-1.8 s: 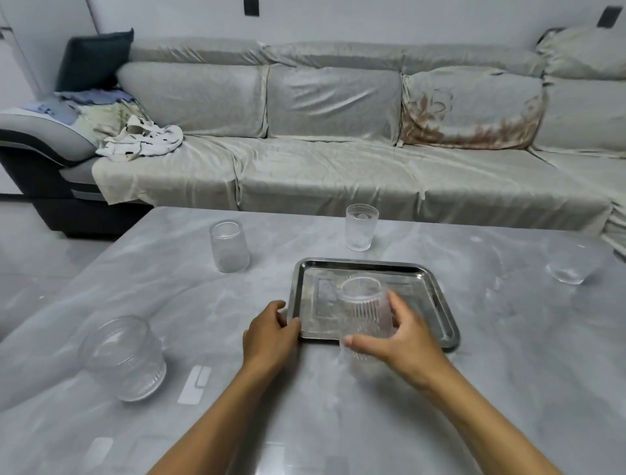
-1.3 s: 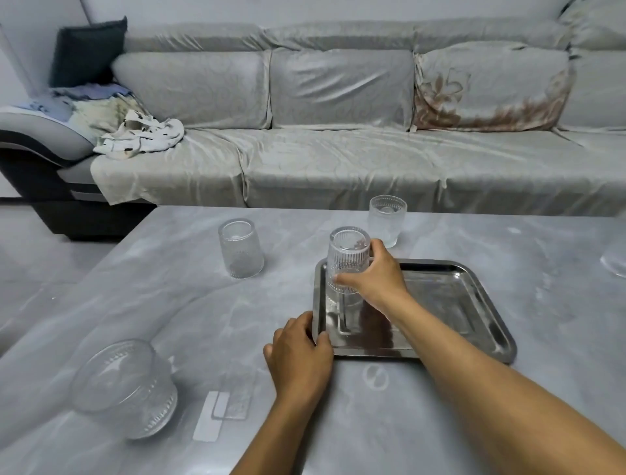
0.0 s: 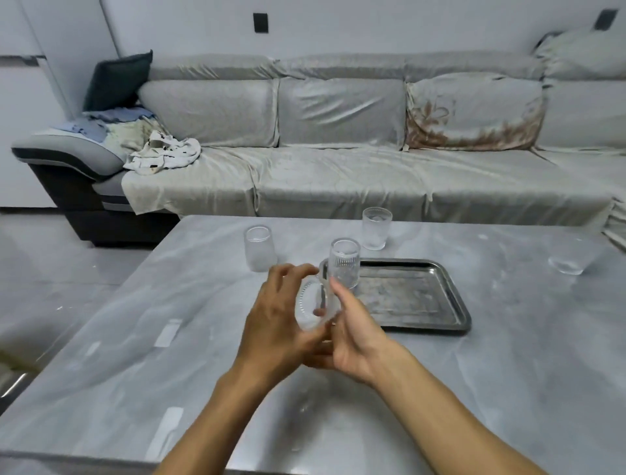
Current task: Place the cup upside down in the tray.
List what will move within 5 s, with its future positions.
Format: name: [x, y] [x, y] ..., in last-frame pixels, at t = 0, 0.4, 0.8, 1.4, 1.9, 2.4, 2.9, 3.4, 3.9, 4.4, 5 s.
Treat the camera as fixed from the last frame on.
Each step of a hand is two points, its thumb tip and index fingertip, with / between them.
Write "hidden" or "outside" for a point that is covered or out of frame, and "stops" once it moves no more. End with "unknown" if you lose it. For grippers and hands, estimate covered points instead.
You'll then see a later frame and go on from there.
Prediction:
clear ribbed glass cup: [317, 302] [396, 258] [376, 264] stops
clear ribbed glass cup: outside outside outside outside outside [600, 311] [433, 263] [410, 265] stops
clear ribbed glass cup: [260, 248] [260, 248] [260, 248] [260, 248] [260, 248] [260, 248] [260, 248] [260, 248] [260, 248] [266, 250] [345, 286]
left hand: [332, 321]/[317, 271] [331, 303]/[319, 292] [324, 313]/[330, 301] [360, 317]/[358, 288] [474, 403]/[462, 360] [459, 389]/[457, 362] [334, 317]/[325, 311] [330, 316]/[326, 314] [262, 258]/[233, 242] [285, 245]/[257, 232] [368, 291]/[341, 262]
right hand: [323, 280]/[296, 311] [387, 251]/[407, 251] [363, 269]/[385, 247] [422, 321]/[443, 287] outside [589, 323]/outside [428, 260]/[442, 240] [405, 262]/[417, 241] [327, 386]/[324, 369] [325, 383]/[323, 366] [362, 386]/[356, 377]

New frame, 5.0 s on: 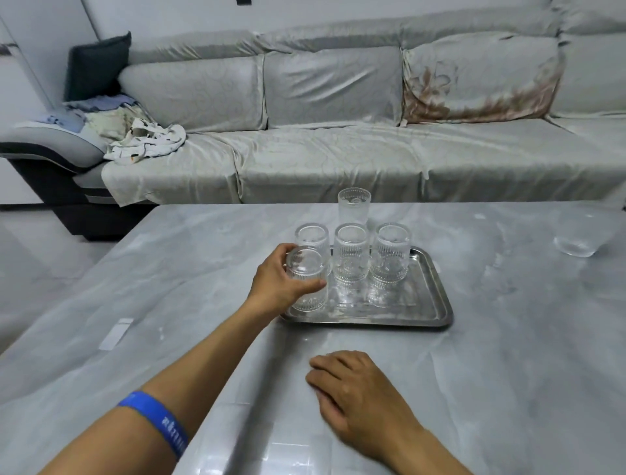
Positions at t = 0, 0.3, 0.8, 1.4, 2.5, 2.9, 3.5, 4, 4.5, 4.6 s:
clear ribbed glass cup: [354, 207] [354, 207] [354, 207] [354, 174] [363, 259] [352, 279] stops
clear ribbed glass cup: [583, 232] [583, 232] [583, 232] [583, 232] [583, 232] [583, 232] [583, 232] [583, 232] [584, 234] [554, 258]
left hand: [328, 284]/[302, 251] [331, 285]/[308, 253] [271, 277]/[261, 259] [264, 277]/[257, 266] [335, 266]/[330, 237] [317, 287]/[322, 267] [445, 354]/[462, 318] [524, 338]/[506, 290] [520, 337]/[507, 293] [520, 333]/[503, 304]
right hand: [316, 394]/[311, 383] [319, 393]/[312, 384] [367, 215]/[361, 182] [358, 182]/[357, 180] [343, 278]/[366, 237] [337, 291]/[354, 256] [516, 275]/[550, 252] [594, 242]/[618, 215] [584, 244]/[585, 247] [568, 251]/[572, 256]

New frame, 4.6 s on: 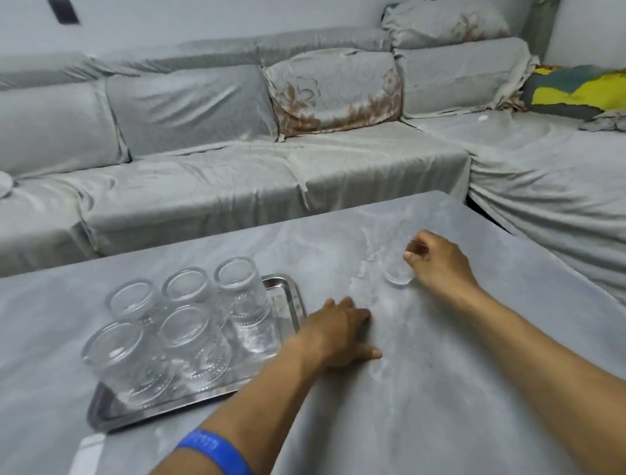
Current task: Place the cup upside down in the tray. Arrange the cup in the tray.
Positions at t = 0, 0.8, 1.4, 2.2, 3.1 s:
clear ribbed glass cup: [242, 290] [242, 290] [242, 290] [236, 280] [233, 276]
clear ribbed glass cup: [128, 362] [128, 362] [128, 362] [126, 365] [113, 373]
clear ribbed glass cup: [403, 259] [163, 354] [253, 327] [259, 329] [247, 335]
left hand: [378, 354]/[364, 321] [154, 395]/[98, 327] [94, 341]/[85, 310] [95, 388]/[129, 315] [118, 337]/[129, 293]
right hand: [409, 251]/[412, 256] [173, 397]/[163, 310] [222, 340]/[248, 293] [265, 362]/[244, 281] [163, 319]/[171, 280]

